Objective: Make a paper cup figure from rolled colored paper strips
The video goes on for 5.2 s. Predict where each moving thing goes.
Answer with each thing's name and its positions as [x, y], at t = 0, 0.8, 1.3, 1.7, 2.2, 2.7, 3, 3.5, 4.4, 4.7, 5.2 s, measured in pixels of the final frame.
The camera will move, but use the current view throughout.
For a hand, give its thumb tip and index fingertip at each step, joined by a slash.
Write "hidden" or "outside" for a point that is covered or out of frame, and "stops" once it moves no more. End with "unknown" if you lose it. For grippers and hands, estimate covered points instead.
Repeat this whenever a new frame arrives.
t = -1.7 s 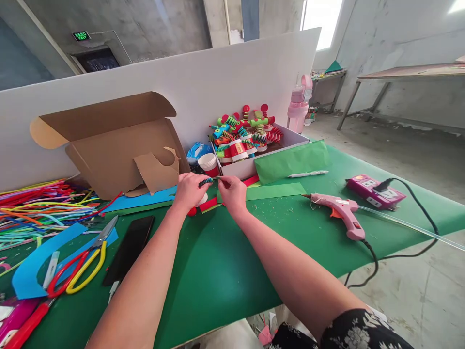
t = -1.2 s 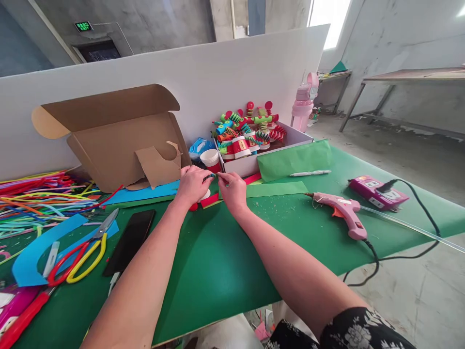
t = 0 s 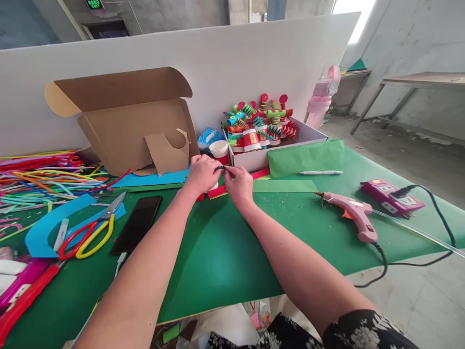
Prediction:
left hand: [221, 169]/[223, 172] [221, 171]/[222, 171] [160, 152]/[165, 146] [157, 176]/[166, 170] [164, 174]/[172, 170] [169, 177]/[176, 172] [169, 178]/[177, 172] [171, 178]/[179, 173] [207, 174]/[214, 159] [213, 171]/[218, 154] [221, 207]/[220, 215]
right hand: [227, 171]/[221, 167] [252, 159]/[248, 163] [255, 157]/[257, 168] [250, 164]/[252, 174] [256, 162]/[255, 177] [250, 165]/[251, 176] [247, 166]/[250, 176] [254, 163]/[256, 173] [263, 160]/[255, 177] [263, 160]/[255, 177] [262, 161]/[260, 171]

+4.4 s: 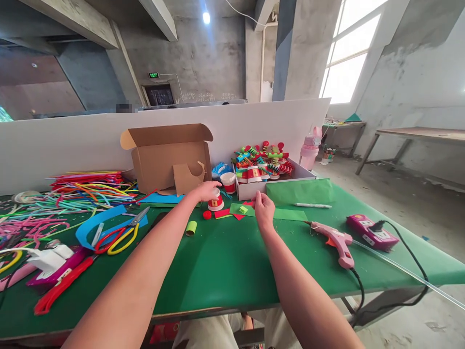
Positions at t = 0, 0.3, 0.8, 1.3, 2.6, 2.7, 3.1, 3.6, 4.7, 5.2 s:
green paper roll: [191, 228] [191, 228] [191, 228] [191, 228] hidden hidden [193, 206] stops
left hand: [215, 198]/[222, 186] [220, 196]/[225, 183] [223, 222]/[221, 229] [224, 265]/[225, 275] [191, 210]/[194, 213] [192, 205]/[193, 204] [187, 201]/[189, 205] [145, 207]/[149, 214] [259, 214]/[264, 215] [231, 209]/[237, 208]
right hand: [258, 189]/[252, 202] [258, 189]/[252, 202] [257, 190]/[256, 198] [229, 236]/[247, 250] [239, 209]/[241, 222] [240, 207]/[243, 221] [237, 207]/[240, 220] [239, 207]/[242, 220] [256, 195]/[248, 200] [231, 218]/[239, 235]

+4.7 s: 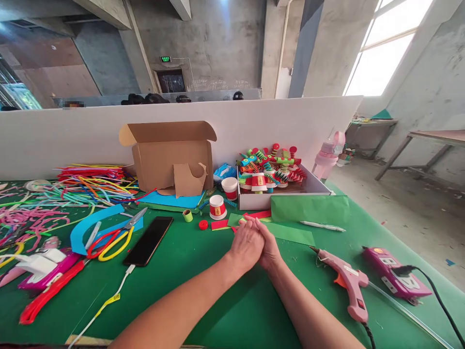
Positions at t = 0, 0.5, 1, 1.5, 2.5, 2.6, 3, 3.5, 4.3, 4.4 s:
small lime green paper piece: [242, 221] [242, 221] [242, 221] [236, 220] [226, 229] [229, 221] [317, 232] stops
long red paper strip: [222, 224] [222, 224] [222, 224] [222, 224] [222, 224] [222, 224] [222, 224] [252, 221] [267, 201] [266, 196]
left hand: [259, 235]/[265, 235] [229, 222]/[235, 220] [237, 230]/[240, 219] [233, 220]/[236, 222] [231, 225]/[225, 229] [232, 219]/[228, 222] [277, 217]/[278, 219] [263, 218]/[261, 216] [256, 205]/[257, 202] [256, 199]/[258, 197]
right hand: [256, 216]/[247, 219] [225, 241]/[232, 260] [225, 247]/[234, 258] [234, 234]/[239, 245] [230, 237]/[233, 244] [229, 238]/[232, 246] [227, 249]/[230, 255] [229, 247]/[227, 247] stops

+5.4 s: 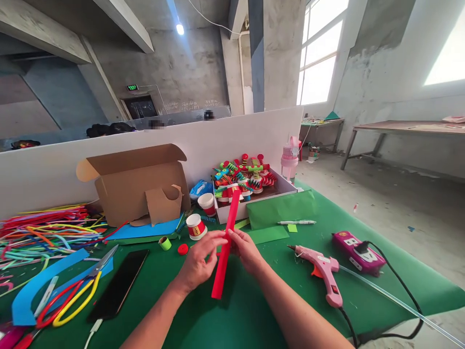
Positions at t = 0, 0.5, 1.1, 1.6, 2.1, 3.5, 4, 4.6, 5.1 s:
long red paper strip: [226, 244] [210, 257] [184, 259] [193, 327] [203, 321] [201, 319] [201, 316] stops
blue paper sheet: [145, 230] [145, 230] [145, 230] [145, 230] [145, 230] [145, 230] [119, 230] [142, 231] [134, 235]
left hand: [215, 245]/[227, 241] [206, 237]/[203, 245] [159, 261]/[157, 266] [135, 333]/[145, 318] unknown
right hand: [227, 230]/[223, 236] [205, 258]/[211, 264] [222, 256]/[231, 263] [255, 292]/[257, 279] [214, 325]/[209, 329] [246, 308]/[248, 311] unknown

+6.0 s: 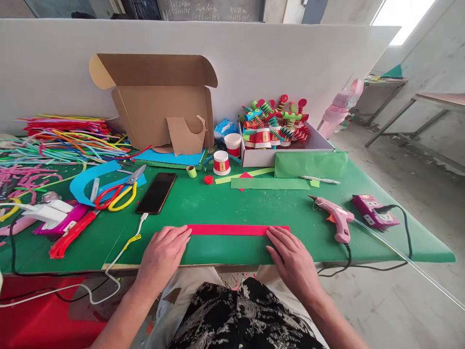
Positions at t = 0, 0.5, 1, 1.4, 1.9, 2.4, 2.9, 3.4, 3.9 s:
left hand: [187, 238]/[196, 232] [216, 233]/[225, 231] [208, 236]/[213, 239] [200, 227]/[198, 236] [199, 226]/[195, 235] [200, 228]/[196, 236] [178, 226]/[182, 225] [186, 230]/[190, 222] [216, 234]/[221, 229]
right hand: [269, 247]/[263, 231] [267, 238]/[264, 233] [244, 234]/[242, 237] [266, 224]/[268, 233] [268, 223]/[271, 231] [277, 219]/[276, 228] [237, 230]/[234, 224] [230, 229]/[228, 224] [234, 232]/[231, 238]

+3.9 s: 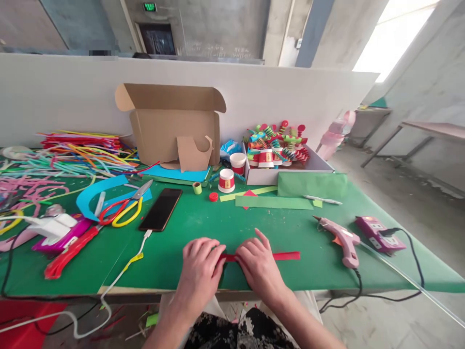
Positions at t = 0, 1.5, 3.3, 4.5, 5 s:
long red paper strip: [246, 257] [274, 253] [241, 272] [249, 265] [239, 264]
left hand: [221, 254]/[226, 250] [222, 254]/[233, 256] unknown
right hand: [239, 252]/[235, 260] [243, 254]/[239, 260] [240, 268]/[249, 274] [284, 252]/[289, 264] [285, 252]/[289, 264]

